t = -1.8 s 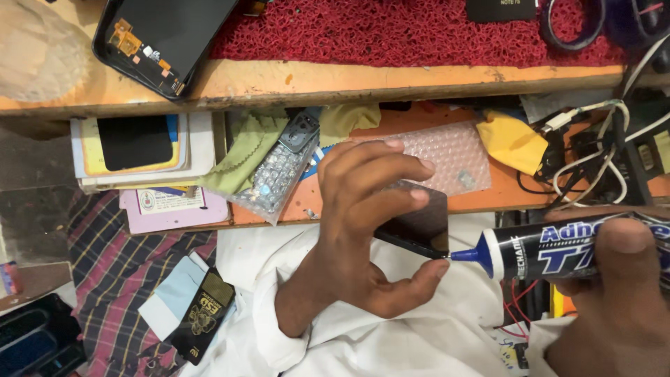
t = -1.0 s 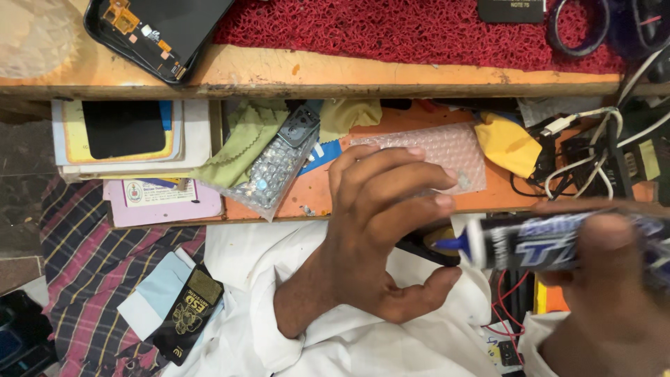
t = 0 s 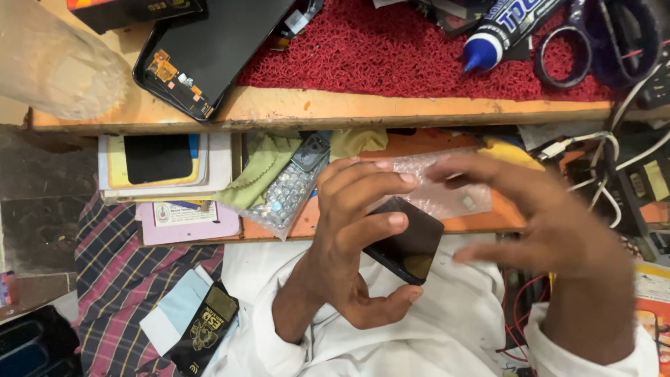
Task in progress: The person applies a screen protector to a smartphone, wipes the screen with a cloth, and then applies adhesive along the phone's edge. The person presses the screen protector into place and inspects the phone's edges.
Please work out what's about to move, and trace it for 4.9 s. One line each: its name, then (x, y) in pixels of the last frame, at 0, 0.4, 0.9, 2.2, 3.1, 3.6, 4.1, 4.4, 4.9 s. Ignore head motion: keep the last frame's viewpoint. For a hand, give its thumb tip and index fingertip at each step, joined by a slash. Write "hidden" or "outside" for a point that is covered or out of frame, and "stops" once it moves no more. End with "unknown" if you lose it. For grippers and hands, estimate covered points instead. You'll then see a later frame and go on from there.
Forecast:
black smartphone: (403, 241) (397, 230) (394, 200) (415, 283) (366, 235) (348, 253) (355, 263) stops
left hand: (420, 285)/(398, 216) (410, 267)/(386, 185) (404, 264)/(335, 166) outside/(348, 233) (377, 313)/(308, 152) (327, 278)/(365, 183) (328, 294)/(370, 186) (321, 295)/(388, 195) (346, 303)/(393, 200)
right hand: (452, 260)/(436, 162) (420, 261)/(390, 172) (421, 266)/(404, 140) outside/(464, 228) (381, 330)/(424, 188) (428, 255)/(405, 197) (405, 271)/(389, 261) (403, 277)/(391, 274) (402, 284)/(397, 283)

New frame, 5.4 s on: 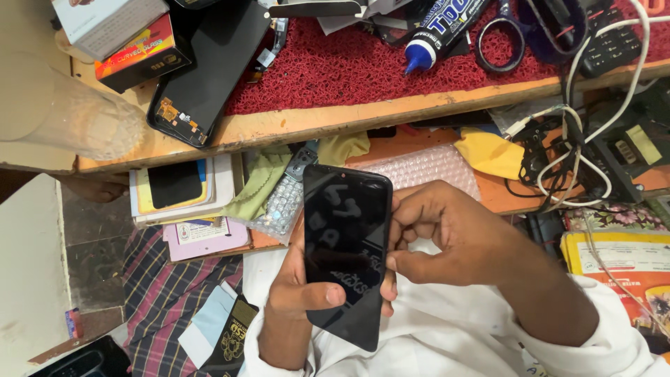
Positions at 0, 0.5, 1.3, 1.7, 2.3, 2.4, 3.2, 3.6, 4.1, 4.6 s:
black smartphone: (347, 253) (356, 251) (367, 238) (365, 302) (374, 320) (375, 320) (382, 325) (388, 321) (388, 268) (393, 299)
left hand: (338, 292)/(357, 187) (341, 276)/(380, 202) (374, 262)/(365, 207) (373, 300)/(370, 264) (380, 318)/(375, 266) (382, 320)/(375, 266) (394, 331)/(389, 277) (405, 323)/(394, 279) (403, 276)/(379, 235) (397, 331)/(397, 243)
right hand: (395, 268)/(392, 265) (400, 264)/(393, 256) (405, 289)/(400, 231) (396, 370)/(389, 310) (409, 338)/(409, 338) (411, 339)/(408, 335) (417, 355)/(423, 350) (427, 340)/(432, 339) (419, 319)/(400, 280) (467, 324)/(439, 300)

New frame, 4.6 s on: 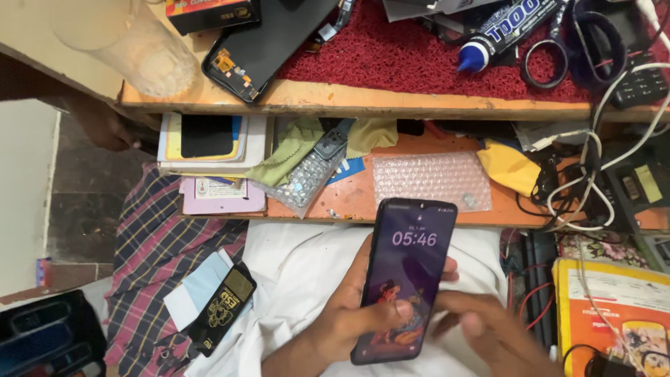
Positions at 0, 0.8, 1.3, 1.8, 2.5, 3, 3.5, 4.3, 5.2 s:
black smartphone: (404, 280) (421, 296) (422, 293) (423, 293) (423, 284) (416, 273) (419, 274) (418, 276) (406, 275)
left hand: (408, 306)/(413, 231) (433, 356)/(432, 265) (434, 352)/(434, 260) (435, 354)/(431, 264) (432, 344)/(427, 257) (434, 338)/(423, 244) (431, 341)/(424, 244) (445, 339)/(424, 241) (443, 333)/(418, 232)
right hand: (462, 320)/(435, 298) (468, 368)/(482, 260) (473, 372)/(473, 262) (482, 376)/(480, 271) (440, 352)/(472, 268) (433, 348)/(487, 260) (423, 336)/(465, 251) (429, 339)/(450, 254) (427, 339)/(427, 253)

